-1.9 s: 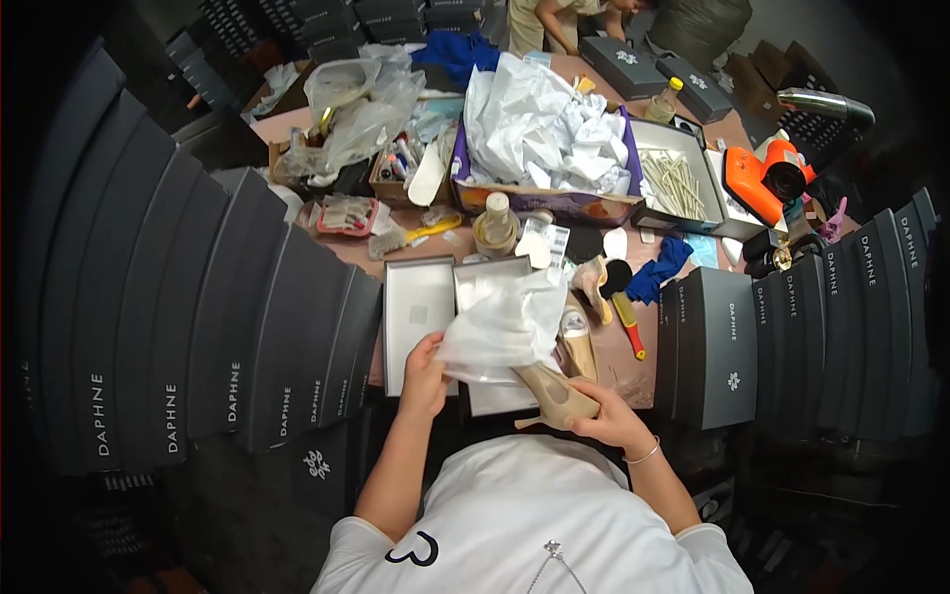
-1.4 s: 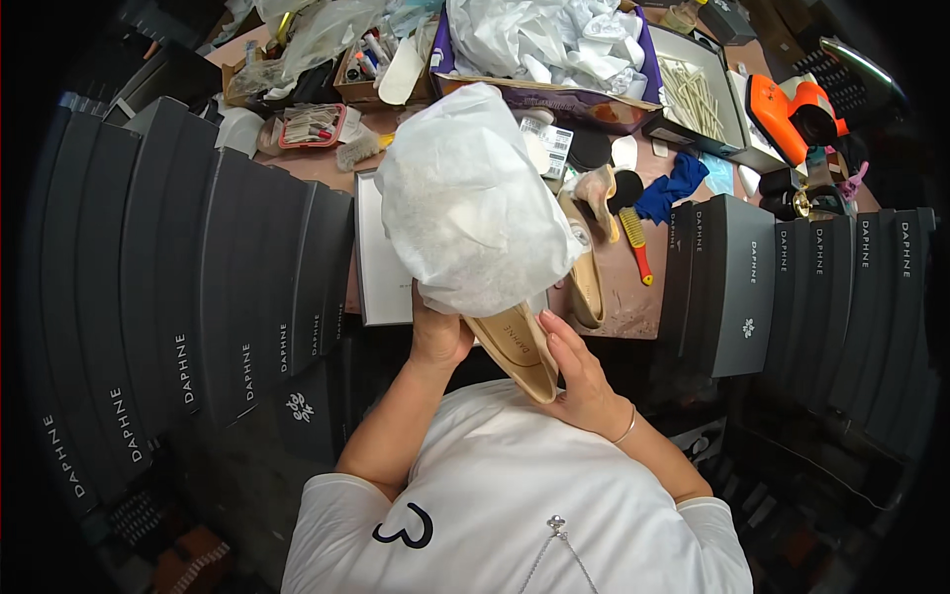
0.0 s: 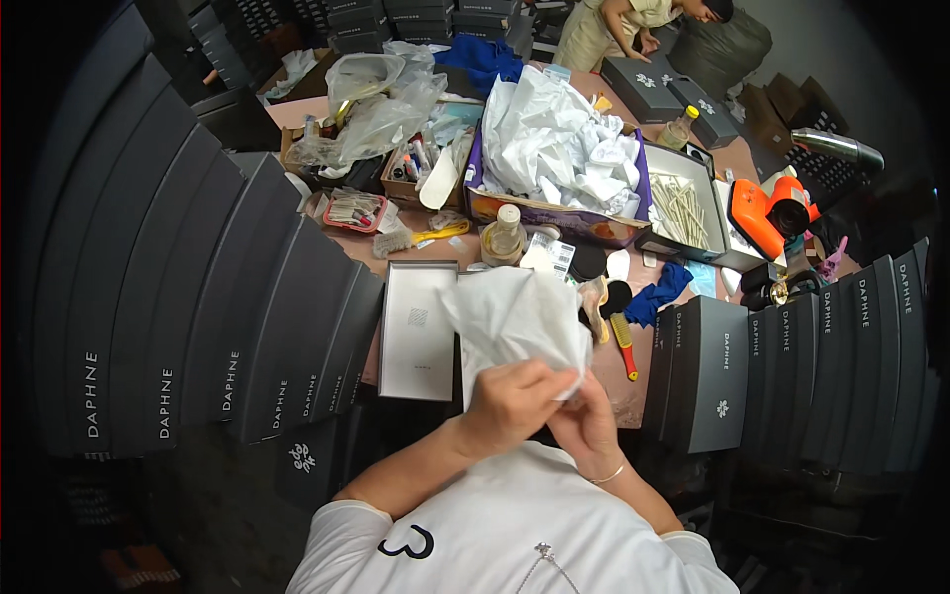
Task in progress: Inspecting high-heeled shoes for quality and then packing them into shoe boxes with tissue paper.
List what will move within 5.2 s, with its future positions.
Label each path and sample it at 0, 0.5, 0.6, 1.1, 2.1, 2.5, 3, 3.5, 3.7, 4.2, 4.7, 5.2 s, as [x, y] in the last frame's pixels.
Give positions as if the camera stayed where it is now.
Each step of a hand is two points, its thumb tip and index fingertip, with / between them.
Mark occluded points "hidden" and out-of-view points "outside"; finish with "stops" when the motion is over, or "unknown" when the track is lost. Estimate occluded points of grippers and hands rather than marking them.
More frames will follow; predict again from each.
white dust bag: [520, 324] [587, 342] [591, 338] [616, 335] [629, 374] [637, 344] stops
white dust bag: hidden hidden hidden hidden hidden hidden [494, 333] [488, 316] [407, 294] [388, 302] [428, 308] [428, 308]
translucent tissue paper sheet: [508, 352] [508, 352] [508, 352] [508, 352] [508, 352] [508, 326] [556, 326] [576, 336] [572, 333] [438, 334] [463, 328] [588, 322]
left hand: [555, 389]/[572, 367] [584, 420]/[608, 398] [590, 421]/[614, 400] [605, 435]/[595, 383] [490, 357]/[490, 344] [507, 346]/[509, 342] [507, 375]/[511, 361] [453, 306]/[465, 299] [383, 288]/[391, 265] [374, 339]/[368, 322] [483, 397]/[479, 385] [503, 407]/[510, 372]
right hand: [576, 381]/[555, 356] [591, 373]/[589, 341] [603, 376]/[596, 341] [583, 376]/[595, 333] [617, 399]/[652, 371] [560, 382]/[593, 341] [596, 347]/[591, 333] [618, 354]/[612, 346] [615, 354]/[607, 347] [489, 376]/[495, 357] [504, 365]/[519, 354] [641, 368]/[634, 367]

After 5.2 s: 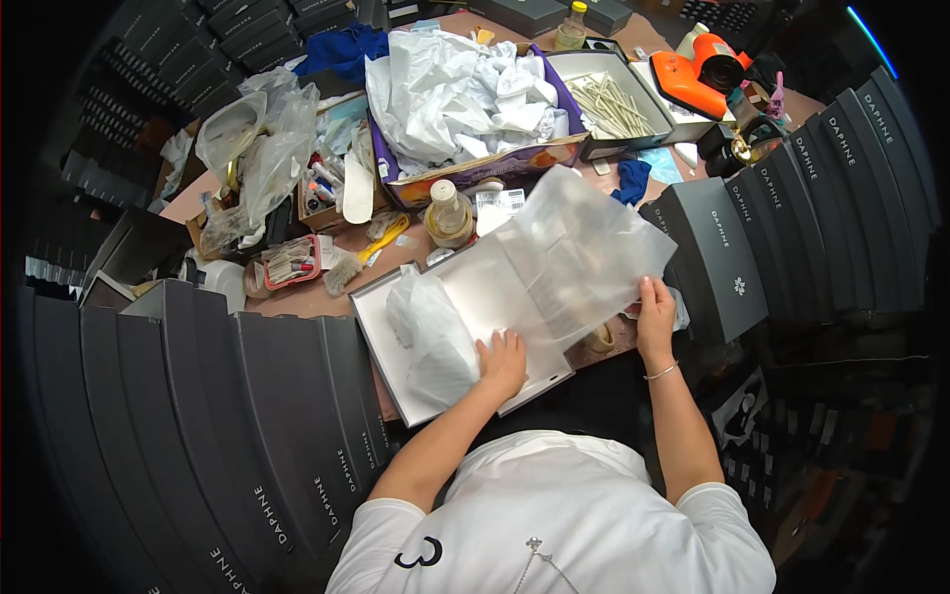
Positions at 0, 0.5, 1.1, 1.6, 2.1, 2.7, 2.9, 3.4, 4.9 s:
beige high-heeled shoe: [597, 336] [597, 336] [597, 336] [597, 336] [597, 336] [573, 313] [573, 309] [526, 384] [514, 354]
white dust bag: [430, 336] [430, 336] [430, 336] [430, 336] [430, 336] [405, 351] [408, 348] [410, 288] [449, 301]
shoe box base: [499, 324] [499, 324] [499, 324] [499, 327] [501, 335] [497, 348] stops
translucent tissue paper sheet: [572, 264] [541, 290] [534, 296] [501, 327] [507, 324] [493, 347] stops
left hand: [526, 377]/[515, 341] [439, 355]/[419, 339] [488, 373]/[473, 352] [461, 350]/[449, 337] [472, 353]/[501, 345] [389, 311]/[376, 300] [381, 301]/[374, 294] [444, 343]/[441, 337] [433, 319]/[429, 308]
right hand: [642, 282]/[635, 283] [500, 368]/[479, 329] [498, 376]/[481, 338] [540, 323]/[549, 286] [541, 341]/[544, 295] [595, 357]/[603, 310] [583, 356]/[587, 315] [627, 357]/[582, 366] [591, 326]/[555, 329]

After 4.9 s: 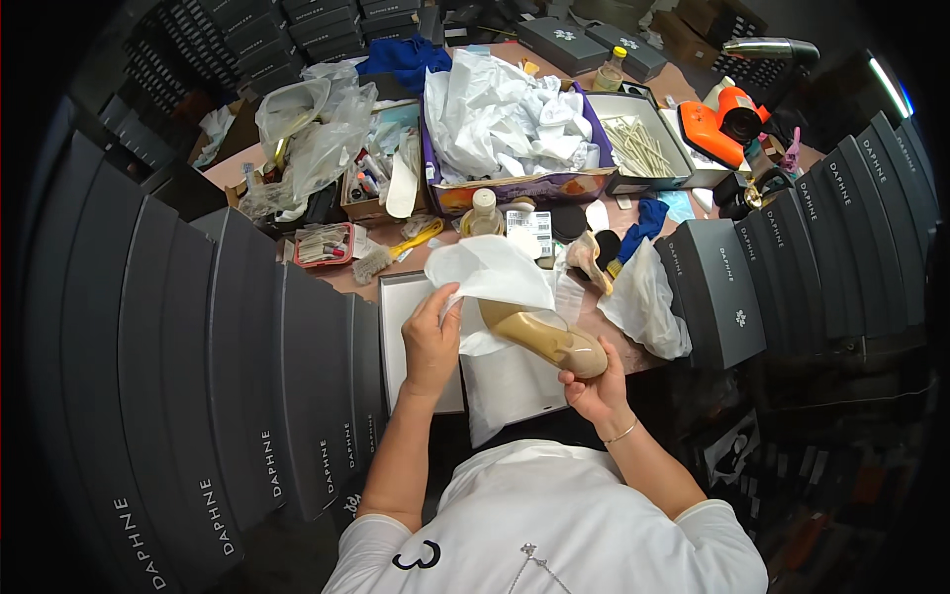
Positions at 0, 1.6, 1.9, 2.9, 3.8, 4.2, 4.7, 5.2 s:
white dust bag: [646, 300] [646, 300] [646, 300] [684, 256] [513, 352] [511, 336] stops
white dust bag: [490, 282] [573, 315] [581, 316] [611, 325] [611, 325] [611, 325] [610, 317] [598, 334]
left hand: [465, 305]/[462, 296] [478, 336]/[506, 327] [593, 423]/[584, 436] [518, 432]/[509, 433] [504, 430]/[507, 417] [524, 371]/[506, 325] [518, 357]/[509, 332] [566, 342]/[591, 347]
right hand: [604, 337]/[571, 336] [582, 391]/[562, 369] [566, 393]/[562, 370] [690, 301]/[701, 286] [504, 395]/[502, 373] [645, 376]/[662, 341] [650, 335]/[648, 324] [621, 344]/[606, 335]

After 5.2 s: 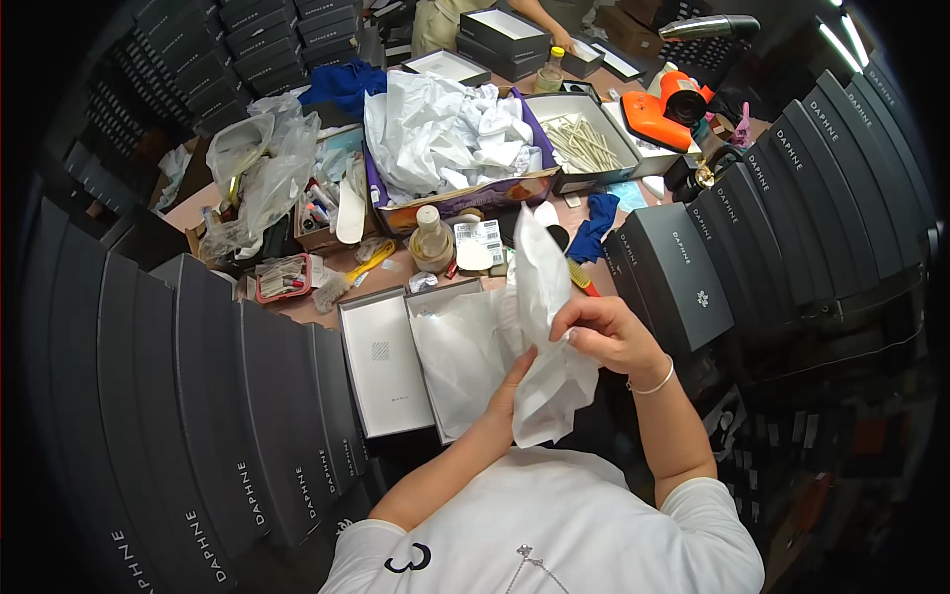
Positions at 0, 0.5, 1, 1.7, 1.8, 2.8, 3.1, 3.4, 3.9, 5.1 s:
white dust bag: [546, 334] [485, 327] [449, 386] [457, 355] [461, 355] hidden hidden hidden hidden hidden
shoe box base: [460, 358] [460, 358] [460, 358] [460, 358] [460, 358] [430, 357] [470, 366] [458, 357] [463, 361] [678, 282]
dark grey shoe box lid: [386, 361] [386, 361] [386, 361] [386, 361] [386, 361] [482, 347] [463, 358] [454, 349] [459, 355] [710, 264]
left hand: [523, 345]/[551, 347] [455, 346]/[470, 342] [411, 382]/[382, 337] [472, 356]/[450, 331] [461, 363]/[440, 338] [432, 416]/[427, 399] [429, 385]/[429, 382] [419, 371]/[425, 378] [423, 365]/[427, 372] unknown
right hand: [570, 341]/[554, 335] [570, 339]/[571, 310] [508, 447]/[484, 389] [514, 381]/[510, 370] [507, 385]/[501, 370] [505, 342]/[502, 324] [481, 343]/[496, 331] [478, 329]/[489, 330] [483, 331]/[490, 325] [679, 306]/[692, 268]

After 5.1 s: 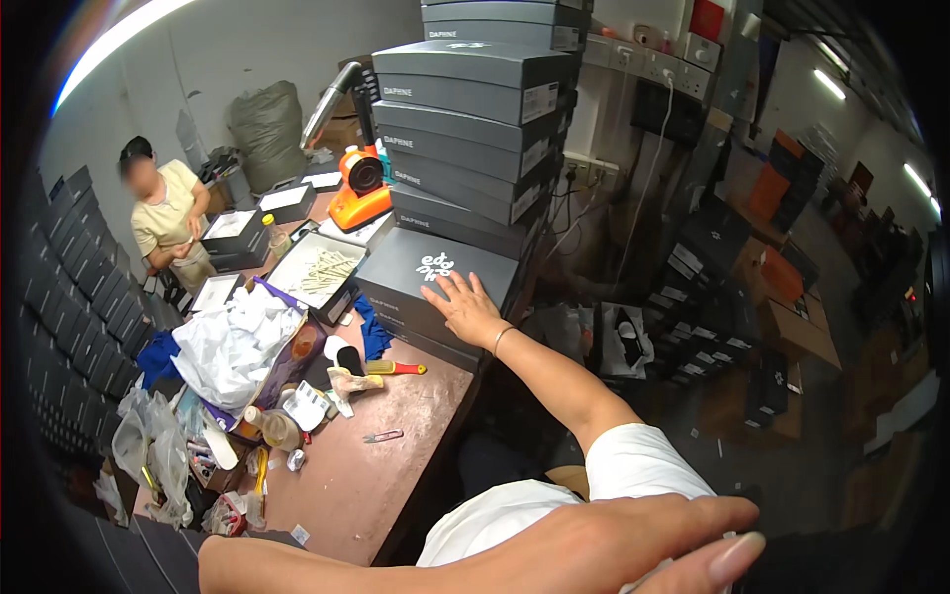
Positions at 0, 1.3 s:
left hand: outside/[767, 526] [395, 534]/[362, 526]

